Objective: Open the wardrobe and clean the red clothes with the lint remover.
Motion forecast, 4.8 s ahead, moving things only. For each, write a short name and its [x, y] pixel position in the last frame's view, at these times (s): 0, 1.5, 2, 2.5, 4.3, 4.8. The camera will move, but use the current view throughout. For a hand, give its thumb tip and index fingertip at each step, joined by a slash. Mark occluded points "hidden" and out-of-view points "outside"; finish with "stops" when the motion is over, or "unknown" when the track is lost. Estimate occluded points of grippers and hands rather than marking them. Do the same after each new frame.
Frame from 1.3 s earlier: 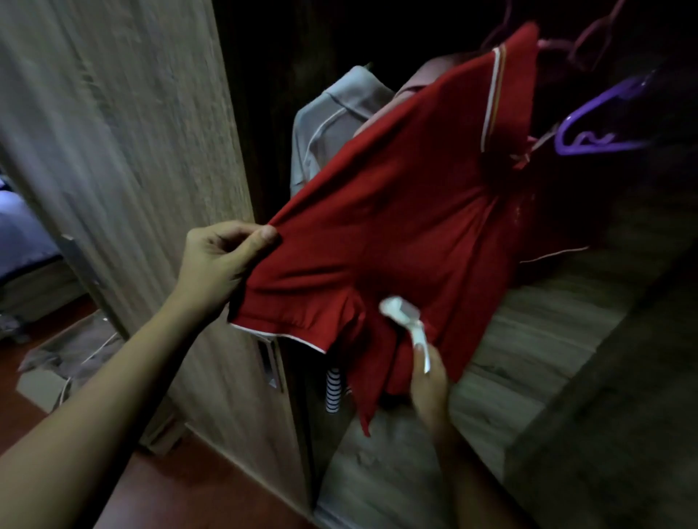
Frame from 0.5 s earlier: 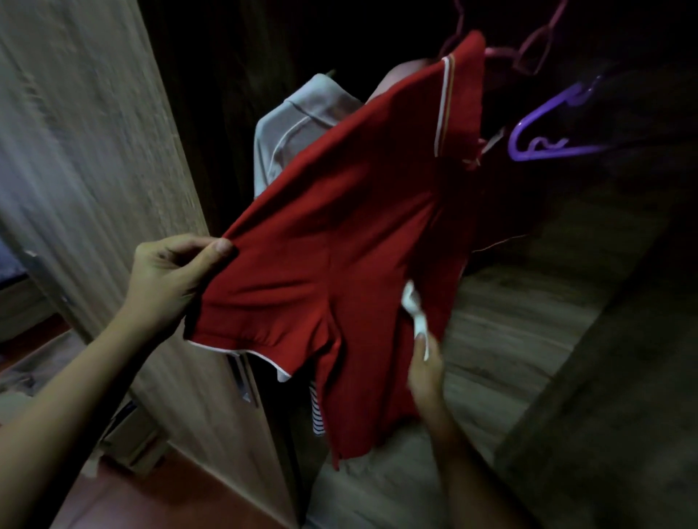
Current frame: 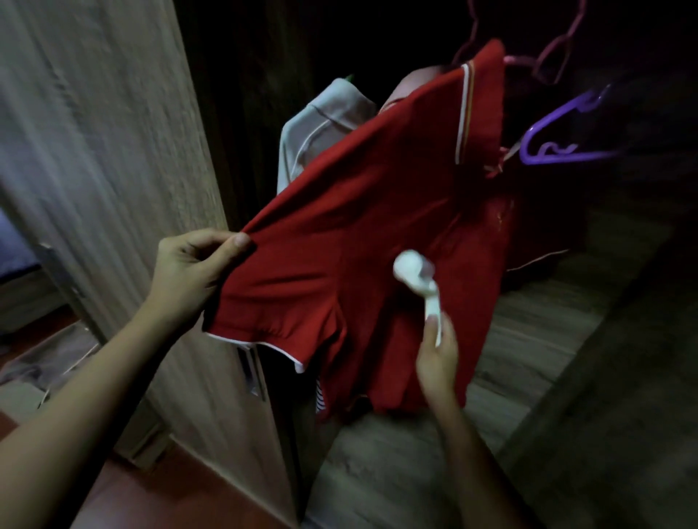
white lint roller: [422, 284] [294, 329] [391, 266] [374, 364] [394, 293] [329, 310]
red polo shirt with white trim: [398, 235] [375, 249] [375, 223] [385, 237] [392, 232] [380, 254]
right hand: [439, 297]/[431, 289] [317, 364]/[322, 336] [402, 306]/[408, 294] [382, 374]/[389, 367] [410, 306]/[415, 290] [343, 354]/[345, 331]

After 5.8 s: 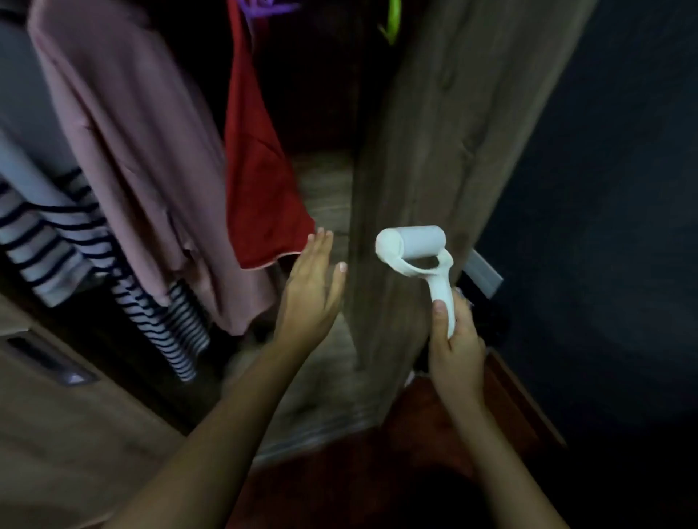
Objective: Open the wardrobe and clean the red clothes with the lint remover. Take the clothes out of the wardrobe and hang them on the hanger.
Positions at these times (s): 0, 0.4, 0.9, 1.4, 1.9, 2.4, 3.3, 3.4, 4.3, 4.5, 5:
white lint roller: [421, 262] outside outside outside outside hidden hidden hidden hidden hidden hidden
left hand: [340, 261]/[325, 232] [643, 448]/[596, 390] outside outside outside outside unknown
right hand: [439, 301]/[434, 284] outside outside outside outside outside outside outside outside outside unknown

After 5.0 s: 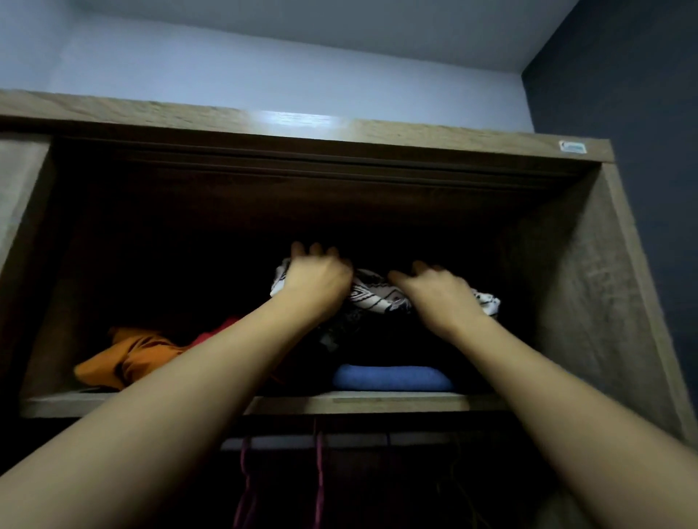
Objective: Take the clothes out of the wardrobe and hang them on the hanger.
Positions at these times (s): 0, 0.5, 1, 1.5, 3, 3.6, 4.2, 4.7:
black and white patterned garment: [376, 292] [433, 338] [432, 348] [429, 351] [454, 354] stops
red polo shirt with yellow trim: [218, 330] [218, 330] [218, 330] [218, 330] [256, 366] [265, 299] [163, 354] hidden
left hand: [333, 275]/[336, 262] [402, 361]/[392, 330] [365, 341]/[375, 329] [354, 383]/[368, 348] [276, 341]/[290, 314] [249, 232]/[248, 217] [140, 202]/[151, 192] outside
right hand: [409, 286]/[384, 264] [488, 346]/[451, 317] [511, 358]/[461, 343] [534, 381]/[491, 356] [364, 450]/[337, 335] [371, 415]/[334, 335] [340, 465]/[360, 313] outside

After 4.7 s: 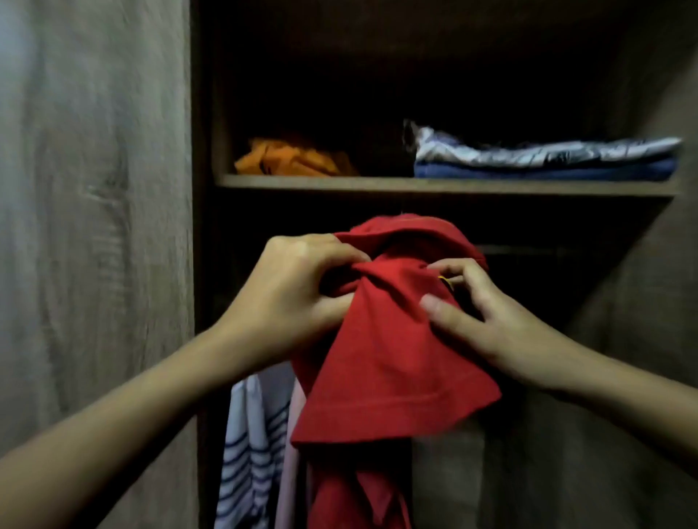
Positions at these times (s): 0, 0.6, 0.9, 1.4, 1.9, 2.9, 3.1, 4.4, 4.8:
red polo shirt with yellow trim: [387, 349] outside outside outside outside outside outside outside outside
purple plastic hanger: [485, 338] [485, 338] [485, 338] [485, 338] [485, 338] [493, 337] [492, 334] [365, 496] outside
left hand: [374, 300]/[375, 281] outside/[382, 508] outside/[372, 497] [347, 504]/[380, 482] [365, 478]/[420, 452] [508, 310]/[478, 308] [493, 300]/[480, 299] outside outside
right hand: [428, 341]/[415, 276] [466, 496]/[458, 484] [504, 477]/[474, 474] outside [671, 502]/[589, 493] [655, 438]/[628, 373] [654, 437]/[628, 371] [572, 481]/[552, 411] outside/[425, 470]

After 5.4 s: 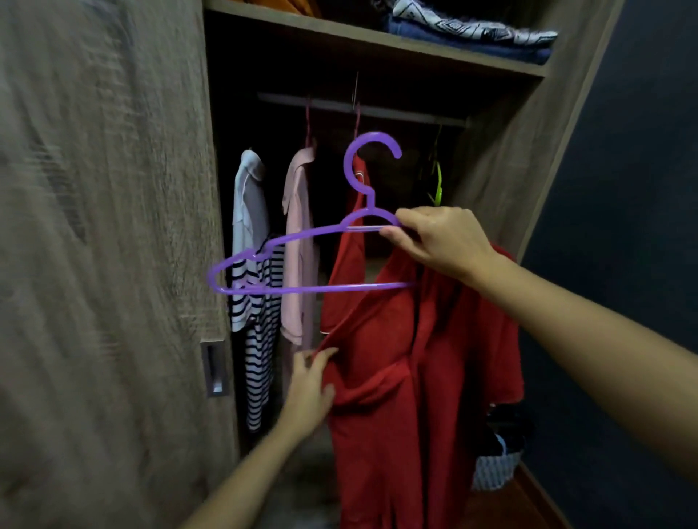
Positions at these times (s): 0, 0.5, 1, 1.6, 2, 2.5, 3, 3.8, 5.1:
red polo shirt with white trim: [347, 267] [347, 267] [347, 267] [347, 267] [347, 267] [347, 267] [341, 254] [337, 230] [354, 192]
red polo shirt with yellow trim: [414, 393] [377, 421] [354, 395] [329, 382] [333, 379] [392, 328] [428, 246] [395, 219] [411, 202]
purple plastic hanger: [365, 245] [370, 294] [376, 264] [346, 240] [368, 250] [433, 205] [424, 161] [403, 130] hidden
orange shirt: [284, 5] [284, 5] [284, 5] [284, 5] [284, 5] [284, 5] [284, 5] [284, 5] outside
left hand: [330, 394]/[339, 352] [303, 329]/[318, 297] [277, 275]/[273, 265] [234, 243]/[243, 245] [283, 259]/[265, 267] [404, 239]/[386, 246] [368, 173]/[341, 155] [350, 175]/[342, 165] [351, 9]/outside
right hand: [385, 235]/[408, 237] [385, 281]/[405, 279] [407, 248]/[422, 248] [430, 242]/[413, 242] [426, 246]/[424, 227] [410, 222]/[415, 227] [413, 194]/[415, 183] [392, 150]/[390, 158] [387, 49]/outside

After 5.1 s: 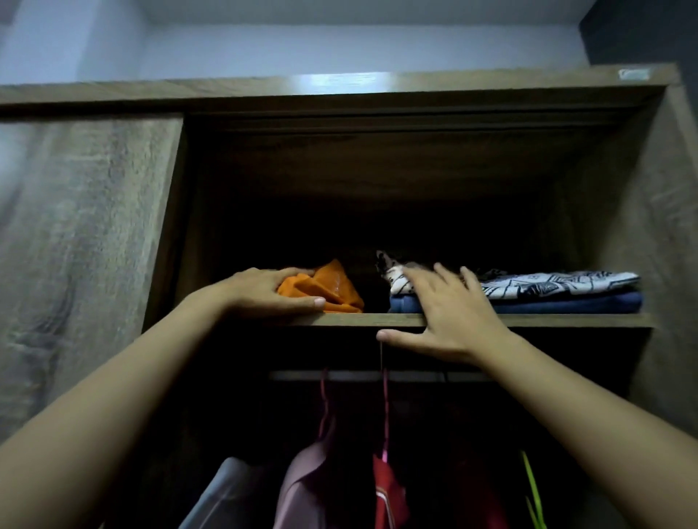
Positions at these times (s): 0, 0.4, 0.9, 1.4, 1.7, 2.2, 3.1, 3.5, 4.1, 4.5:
orange shirt: [320, 289] [314, 290] [319, 296] outside hidden hidden hidden hidden hidden hidden
left hand: [325, 302]/[314, 273] [311, 305]/[292, 270] [260, 320]/[287, 288] outside outside outside outside outside outside unknown
right hand: [380, 334]/[401, 259] [382, 342]/[389, 263] [340, 328]/[367, 230] outside outside outside unknown

